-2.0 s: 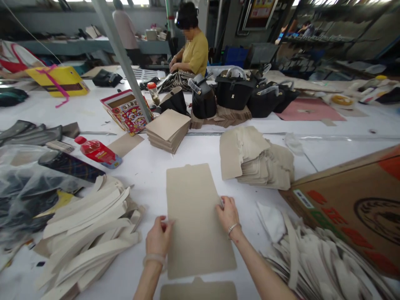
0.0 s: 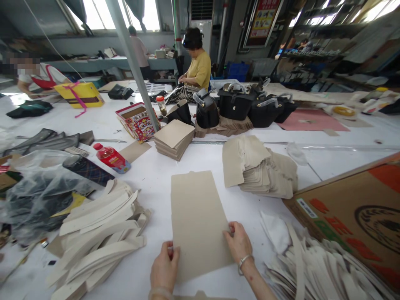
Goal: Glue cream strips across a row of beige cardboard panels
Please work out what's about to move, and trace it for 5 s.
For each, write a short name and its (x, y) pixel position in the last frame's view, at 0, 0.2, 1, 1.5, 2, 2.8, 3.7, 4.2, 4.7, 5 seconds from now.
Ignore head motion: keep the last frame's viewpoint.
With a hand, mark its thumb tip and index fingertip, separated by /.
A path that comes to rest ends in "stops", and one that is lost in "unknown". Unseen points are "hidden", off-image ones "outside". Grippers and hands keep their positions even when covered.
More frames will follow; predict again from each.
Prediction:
right hand: (228, 233)/(228, 229) (228, 233)/(228, 229) (229, 235)/(228, 230) (228, 235)/(228, 230) outside outside outside outside outside outside

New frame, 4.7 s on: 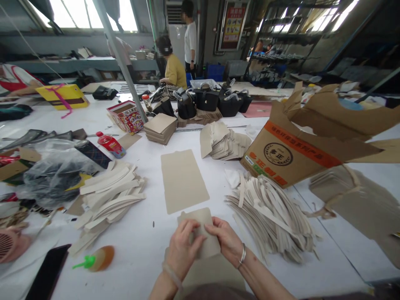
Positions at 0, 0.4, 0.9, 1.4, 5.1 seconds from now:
beige cardboard panel: (200, 232) (204, 237) (198, 234) (189, 211) hidden
left hand: (201, 235)/(199, 230) (197, 233)/(202, 234) (176, 235)/(177, 233) (169, 216)/(168, 225) unknown
right hand: (207, 226)/(204, 224) (203, 226)/(205, 228) (209, 219)/(205, 219) (206, 201)/(210, 206) unknown

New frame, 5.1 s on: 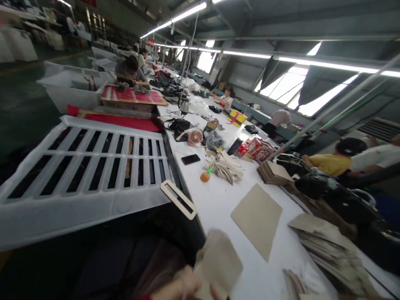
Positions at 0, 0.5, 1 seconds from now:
stack of beige cardboard panels: hidden (274, 288) outside

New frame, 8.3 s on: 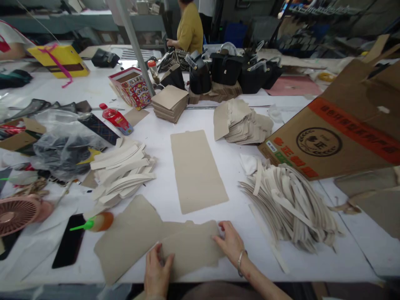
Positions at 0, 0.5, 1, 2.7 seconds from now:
beige cardboard panel: (190, 247) (188, 250) (208, 233) (206, 217)
beige cardboard panel: hidden hidden (194, 264) (181, 278)
left hand: (168, 254)/(159, 246) (166, 255)/(159, 252) (184, 235)/(179, 234) (158, 299)/(163, 294)
right hand: (218, 234)/(219, 227) (215, 241)/(214, 242) (229, 218)/(233, 223) (228, 208)/(229, 206)

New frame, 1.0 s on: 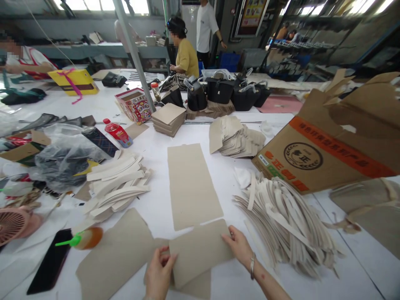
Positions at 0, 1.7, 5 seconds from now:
beige cardboard panel: (201, 252) (200, 234) (199, 222)
beige cardboard panel: (184, 287) outside hidden
left hand: (175, 253)/(170, 252) outside unknown
right hand: (223, 234)/(227, 240) (222, 223)/(224, 221) (235, 259)/(238, 251)

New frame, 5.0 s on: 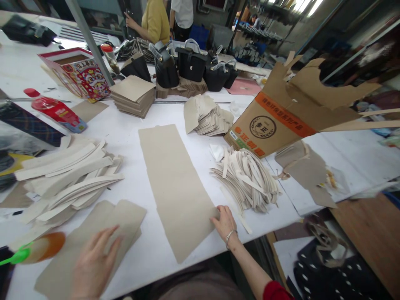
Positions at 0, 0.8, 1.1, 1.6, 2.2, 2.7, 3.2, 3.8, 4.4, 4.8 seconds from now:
beige cardboard panel: (193, 229) (204, 220) (207, 221) (209, 223) (208, 222) (207, 223) (207, 225) (199, 229) (195, 233) (195, 233)
right hand: (215, 217)/(217, 210) (218, 217)/(213, 215) (214, 221)/(208, 217) (215, 218)/(211, 218) (215, 215)/(211, 217) (213, 215)/(210, 217) (226, 215)/(223, 216) (217, 215)/(210, 206) (214, 214)/(210, 204) unknown

